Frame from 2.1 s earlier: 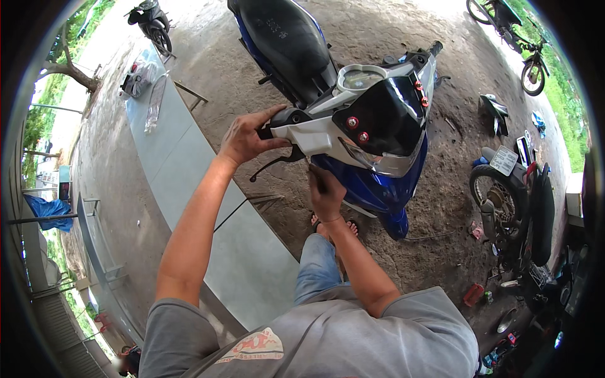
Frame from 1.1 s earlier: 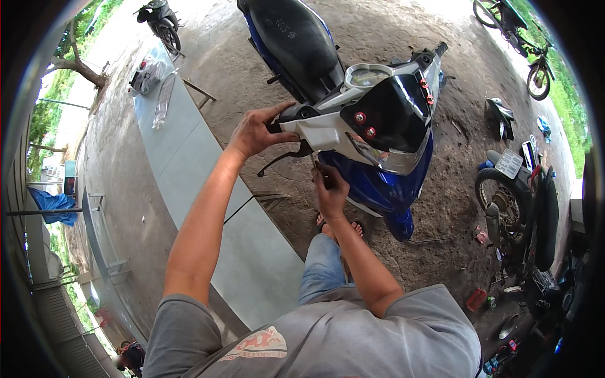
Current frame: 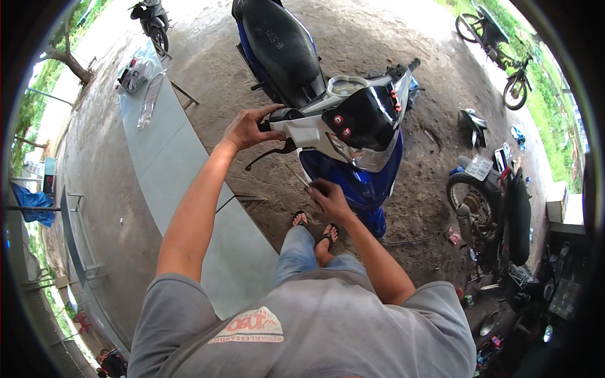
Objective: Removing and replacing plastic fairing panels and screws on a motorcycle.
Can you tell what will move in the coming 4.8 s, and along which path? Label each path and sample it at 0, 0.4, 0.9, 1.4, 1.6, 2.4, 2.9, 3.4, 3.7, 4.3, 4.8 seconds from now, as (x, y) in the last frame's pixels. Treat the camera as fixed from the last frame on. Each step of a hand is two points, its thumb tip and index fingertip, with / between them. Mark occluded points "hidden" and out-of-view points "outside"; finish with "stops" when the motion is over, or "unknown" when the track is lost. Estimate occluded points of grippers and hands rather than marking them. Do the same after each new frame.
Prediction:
red-handled screwdriver: (310, 187) (364, 149) (427, 81) (420, 84) (415, 77) (423, 75) (421, 76) (415, 77) (417, 79) (418, 87) (418, 87)
left hand: (283, 137)/(282, 107) (284, 138)/(283, 107) (279, 141)/(285, 113) (282, 116)/(287, 119) (287, 122)/(294, 124) (291, 138)/(305, 133) (280, 139)/(296, 127) (309, 139)/(319, 147) (322, 139)/(327, 151) (298, 127)/(300, 136) (287, 128)/(295, 132)
right hand: (309, 189)/(310, 190) (359, 161)/(362, 158) (420, 79)/(421, 85) (413, 86)/(418, 92) (410, 80)/(415, 89) (421, 81)/(424, 95) (417, 80)/(423, 94) (411, 81)/(416, 92) (411, 85)/(415, 94) (414, 89)/(412, 98) (411, 89)/(410, 99)

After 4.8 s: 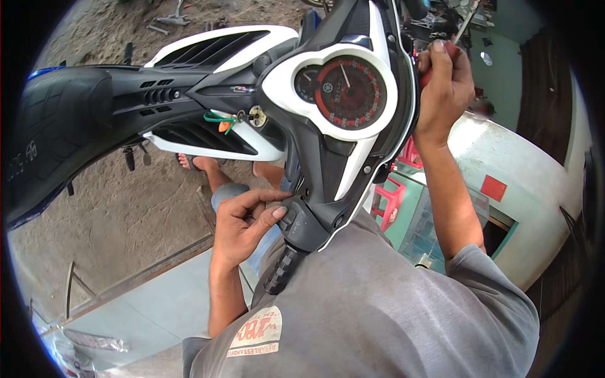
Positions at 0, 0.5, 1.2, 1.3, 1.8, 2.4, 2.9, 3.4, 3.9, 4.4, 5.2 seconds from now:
red-handled screwdriver: (454, 44) (443, 45) (411, 105) (397, 118) (342, 134) (336, 128) (338, 105) (307, 72) (307, 66) (310, 64) (333, 25)
left hand: (284, 209)/(284, 195) (312, 249)/(282, 205) (292, 233)/(264, 209) (294, 233)/(265, 214) (273, 180)/(233, 163) (259, 292)/(195, 306) (376, 242)/(361, 263) (333, 140)/(330, 139) (323, 133)/(320, 132) (345, 86)/(340, 83) (337, 46)/(333, 45)
right hand: (440, 44)/(432, 53) (439, 39)/(428, 48) (411, 106)/(406, 114) (395, 119)/(391, 127) (346, 142)/(332, 127) (348, 141)/(323, 124) (336, 114)/(328, 110) (303, 67)/(296, 71) (306, 68)/(297, 73) (312, 68)/(306, 72) (334, 32)/(331, 33)

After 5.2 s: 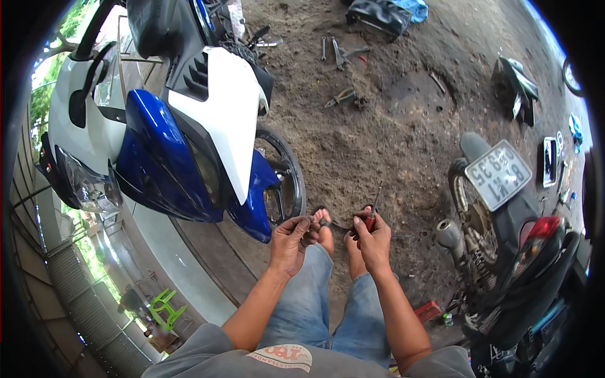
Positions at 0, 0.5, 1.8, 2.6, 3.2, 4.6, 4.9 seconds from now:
red-handled screwdriver: (372, 213) (371, 95) (311, 19) (279, 24) (244, 26) (194, 40) (164, 62)
small silver screw: hidden (314, 100) hidden hidden (234, 47) (179, 80) (155, 106)
left hand: (304, 222)/(312, 217) (289, 102)/(314, 90) (309, 26)/(300, 23) (272, 36)/(259, 34) (231, 52)/(232, 54) (177, 76)/(184, 78) (156, 97)/(160, 109)
right hand: (357, 218)/(356, 216) (352, 99)/(350, 102) (309, 20)/(299, 37) (274, 32)/(274, 43) (238, 21)/(256, 25) (191, 33)/(197, 42) (167, 45)/(170, 59)

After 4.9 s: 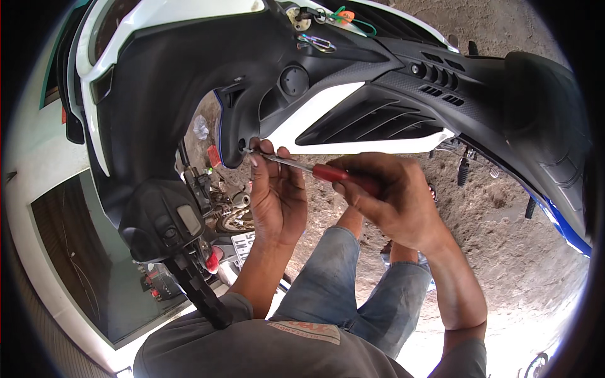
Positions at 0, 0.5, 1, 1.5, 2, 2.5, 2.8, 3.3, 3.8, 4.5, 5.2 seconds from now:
red-handled screwdriver: (317, 171) (298, 157) (292, 149) (285, 160) (289, 150) (277, 152) (285, 152) (285, 148) (289, 146) (384, 169) (383, 232)
small silver screw: (249, 151) (242, 144) (241, 144) (236, 144) (238, 143) hidden hidden hidden hidden hidden hidden
left hand: (252, 161)/(259, 142) (263, 157)/(271, 135) (273, 152)/(283, 135) (284, 162)/(288, 138) (278, 155)/(285, 136) (244, 162)/(241, 137) (263, 163)/(259, 144) (262, 161)/(261, 143) (265, 161)/(265, 143) (254, 146)/(272, 120) (343, 238)/(350, 233)
right hand: (343, 190)/(338, 166) (323, 177)/(322, 155) (325, 159)/(338, 144) (310, 185)/(332, 147) (312, 178)/(336, 142) (315, 170)/(318, 143) (311, 166)/(340, 155) (303, 159)/(332, 159) (303, 144)/(321, 151) (406, 186)/(373, 179) (384, 236)/(363, 238)

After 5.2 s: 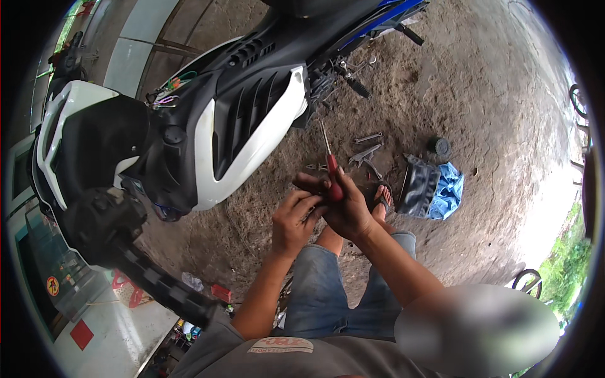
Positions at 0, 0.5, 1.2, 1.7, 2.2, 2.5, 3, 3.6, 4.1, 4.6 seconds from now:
red-handled screwdriver: (331, 161) (355, 165) (339, 167) (327, 164) (315, 161) stops
left hand: (321, 207)/(317, 195) (346, 202)/(343, 197) (280, 150)/(280, 149) (273, 136)/(275, 135) (272, 131)/(278, 127) (272, 121)/(276, 117) (266, 116)/(270, 112) (267, 110)/(266, 110) (262, 109)/(264, 109) (268, 99)/(267, 98)
right hand: (342, 167)/(329, 186) (356, 175)/(350, 187) (336, 165)/(342, 165) (327, 140)/(329, 138) (298, 127)/(303, 124) (294, 117)/(300, 120) (292, 111)/(293, 116) stops

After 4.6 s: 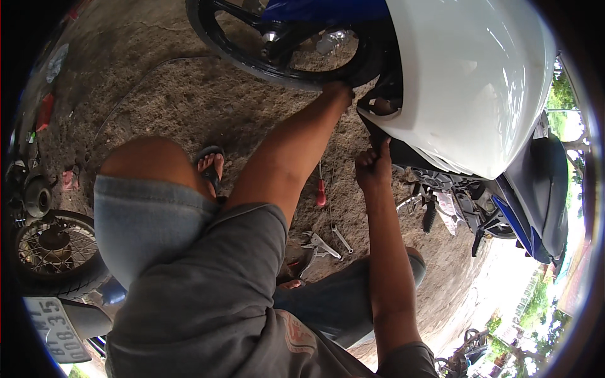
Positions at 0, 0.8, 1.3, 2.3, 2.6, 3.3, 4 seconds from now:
left hand: (351, 97)/(349, 95) (356, 103)/(357, 100) (364, 100)/(366, 101) (353, 96)/(361, 92) (356, 95)/(362, 93) stops

